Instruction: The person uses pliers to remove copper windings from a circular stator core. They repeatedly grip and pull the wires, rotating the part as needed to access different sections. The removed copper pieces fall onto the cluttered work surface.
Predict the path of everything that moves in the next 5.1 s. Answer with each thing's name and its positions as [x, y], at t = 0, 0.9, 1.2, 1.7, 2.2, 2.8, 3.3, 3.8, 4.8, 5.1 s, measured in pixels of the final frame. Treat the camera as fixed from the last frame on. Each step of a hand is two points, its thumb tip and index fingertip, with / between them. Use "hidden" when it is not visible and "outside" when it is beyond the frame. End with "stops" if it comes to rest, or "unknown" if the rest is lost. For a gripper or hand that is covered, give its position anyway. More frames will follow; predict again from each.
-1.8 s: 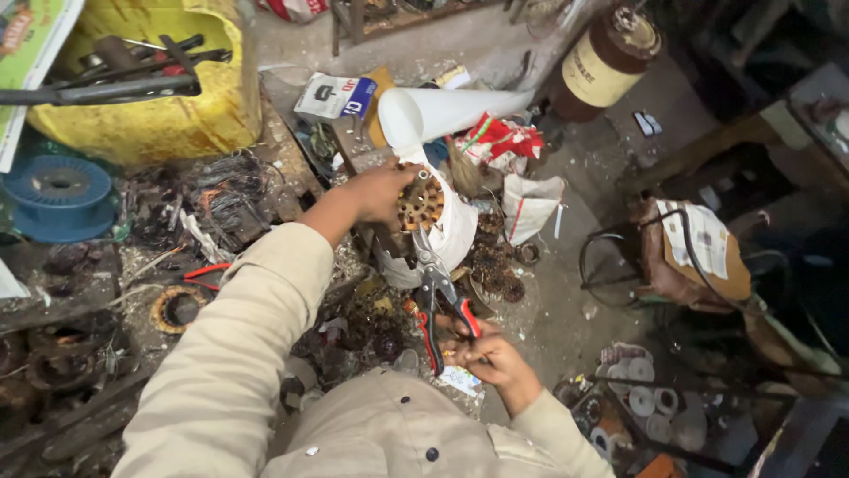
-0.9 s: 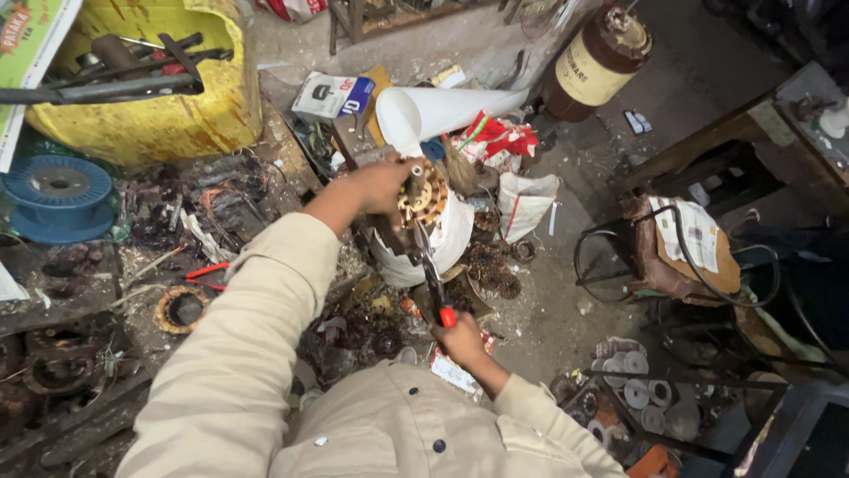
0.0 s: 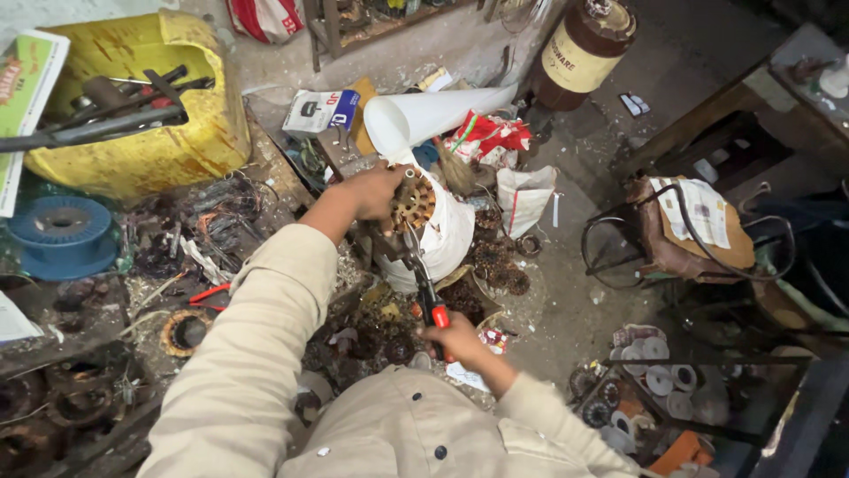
copper-wound stator core with shaft: [411, 202] [414, 200] [410, 197] [406, 196] [404, 195] [404, 203] [403, 196] [394, 203] [402, 201] [402, 200]
large red-and-black cutting pliers: [423, 280] [424, 279] [426, 275] [439, 288] [442, 272] [430, 272] [431, 264] [462, 354] [473, 307] [451, 289]
left hand: [383, 236]/[409, 162] [383, 234]/[416, 167] [381, 227]/[410, 163] [387, 238]/[408, 159] [371, 232]/[400, 165] [377, 236]/[405, 162] [372, 235]/[405, 169] [365, 238]/[397, 178] [393, 240]/[391, 168] [381, 241]/[394, 164]
right hand: [421, 326]/[426, 327] [429, 322]/[418, 312] [444, 327]/[420, 318] [461, 348]/[453, 313] [487, 313]/[453, 297] [462, 316]/[434, 302] [449, 307]/[459, 301] [539, 382]/[521, 312] [509, 363]/[482, 331] [491, 349]/[464, 319]

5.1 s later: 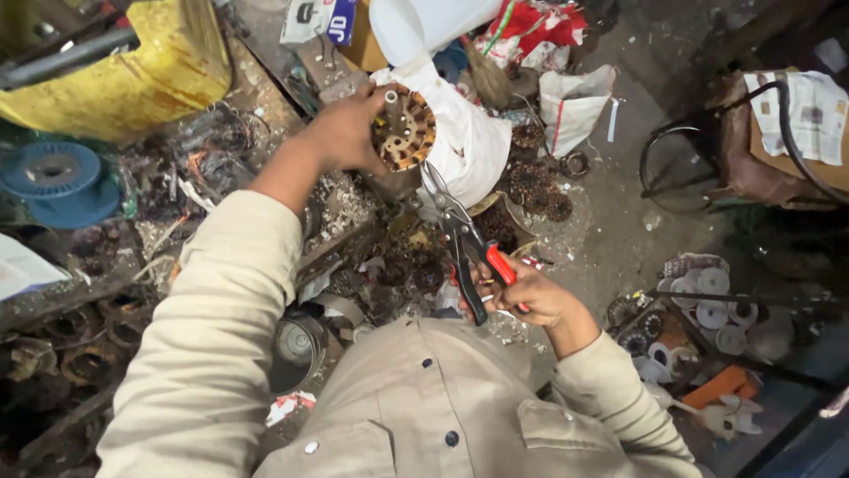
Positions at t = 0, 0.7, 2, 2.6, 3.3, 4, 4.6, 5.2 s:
large red-and-black cutting pliers: [462, 235] [455, 230] [448, 228] [442, 225] [444, 225] [450, 223] stops
left hand: [378, 180]/[390, 81] [383, 176]/[395, 80] [385, 187]/[406, 93] [375, 183]/[404, 88] [369, 180]/[391, 84] [382, 184]/[402, 92] [383, 168]/[401, 78] [377, 175]/[400, 80]
right hand: [504, 304]/[476, 269] [504, 297]/[472, 271] [458, 280]/[466, 276] [464, 287]/[469, 260] [512, 279]/[483, 262] [462, 263]/[449, 270] [460, 254]/[452, 259] [475, 266]/[446, 256]

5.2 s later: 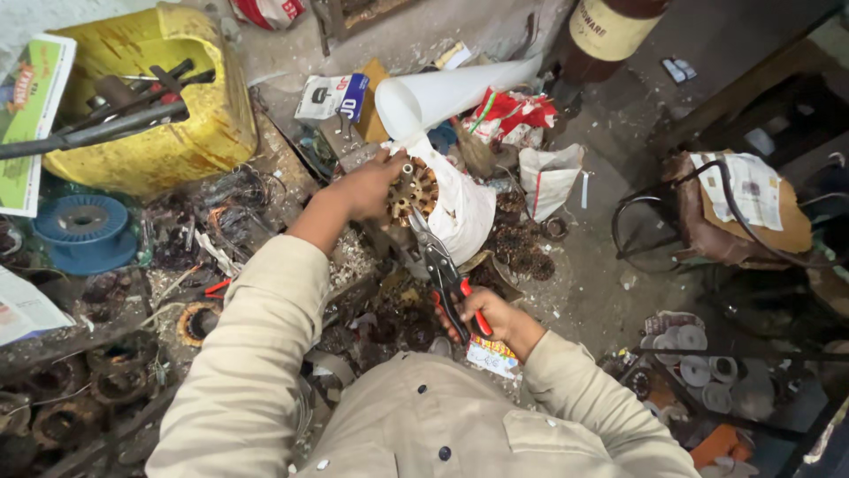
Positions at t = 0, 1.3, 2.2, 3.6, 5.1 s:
large red-and-black cutting pliers: [442, 268] [446, 284] [441, 269] [440, 279] [447, 291]
right hand: [469, 313]/[442, 304] [483, 352]/[446, 304] [479, 332]/[446, 283] [465, 328]/[445, 321] [495, 366]/[457, 306]

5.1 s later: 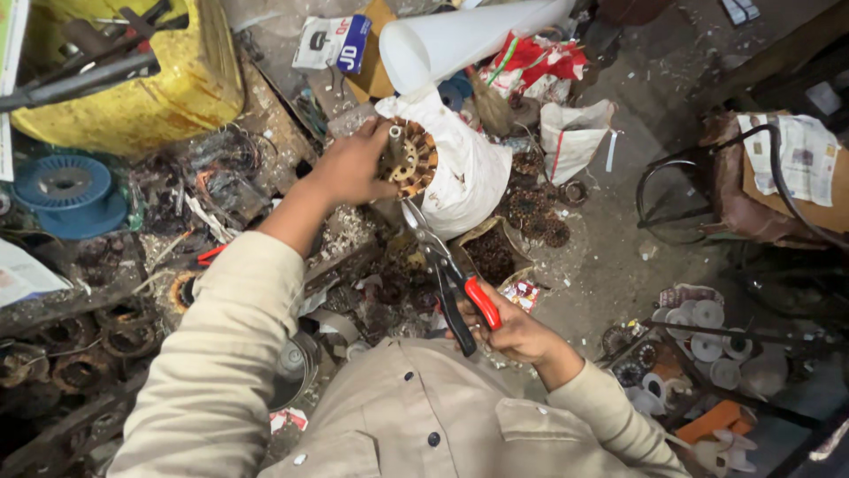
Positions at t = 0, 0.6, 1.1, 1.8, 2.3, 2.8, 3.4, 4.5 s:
large red-and-black cutting pliers: [444, 264] [429, 263] [426, 260] [425, 248] [429, 247] [440, 262] [435, 250] [436, 245]
left hand: [390, 192]/[389, 115] [372, 162]/[396, 115] [373, 167]/[405, 116] [379, 163]/[409, 115] [376, 165]/[400, 110] [367, 159]/[402, 114] [366, 168]/[400, 119] [374, 170]/[411, 121]
right hand: [490, 345]/[455, 279] [484, 325]/[435, 274] [449, 343]/[433, 284] [444, 325]/[445, 283] [438, 307]/[441, 296] [464, 328]/[432, 277] [482, 315]/[441, 270] [472, 310]/[434, 266]

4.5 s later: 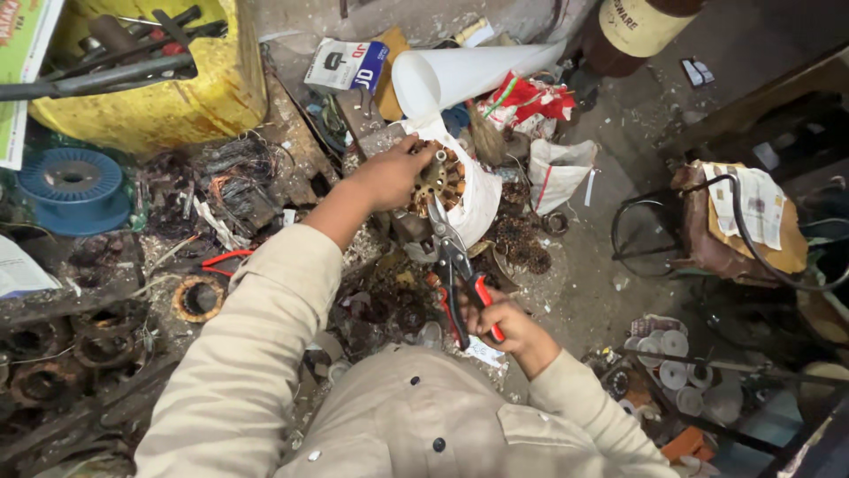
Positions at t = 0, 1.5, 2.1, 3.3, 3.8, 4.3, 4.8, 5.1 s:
copper-wound stator core with shaft: [436, 181] [429, 175] [420, 185] [430, 176] stops
large red-and-black cutting pliers: [452, 260] [475, 275] [452, 277] [457, 250] [464, 271] [464, 267] stops
left hand: [398, 187]/[436, 143] [393, 182]/[421, 141] [397, 198]/[429, 154] [393, 173]/[431, 144] [396, 201]/[435, 144] [396, 204]/[424, 147] [405, 203]/[424, 168] [403, 203]/[418, 170]
right hand: [486, 323]/[448, 281] [531, 328]/[470, 297] [488, 332]/[456, 302] [472, 298]/[480, 286] [490, 354]/[476, 320] [512, 340]/[479, 303] [491, 326]/[467, 302] [487, 313]/[473, 292]

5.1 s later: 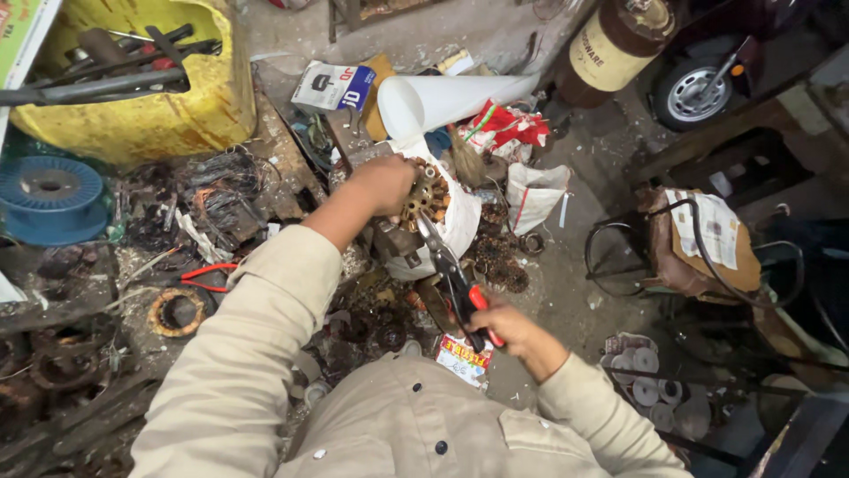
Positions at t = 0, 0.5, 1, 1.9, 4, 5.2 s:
copper-wound stator core with shaft: [422, 194] [427, 190] [424, 191] [394, 196] [394, 196] [442, 175]
large red-and-black cutting pliers: [451, 274] [446, 264] [450, 254] [324, 283] [199, 227] [199, 227]
small red-handled cutters: [210, 276] [210, 276] [210, 276] [210, 276] [611, 208] [518, 302]
left hand: [395, 213]/[410, 182] [407, 189]/[420, 176] [405, 182]/[407, 181] [326, 331]/[318, 320] unknown
right hand: [474, 322]/[460, 302] [451, 320]/[462, 323] [456, 294]/[476, 290] [427, 310]/[420, 292] [650, 226]/[663, 237] [533, 319]/[530, 309]

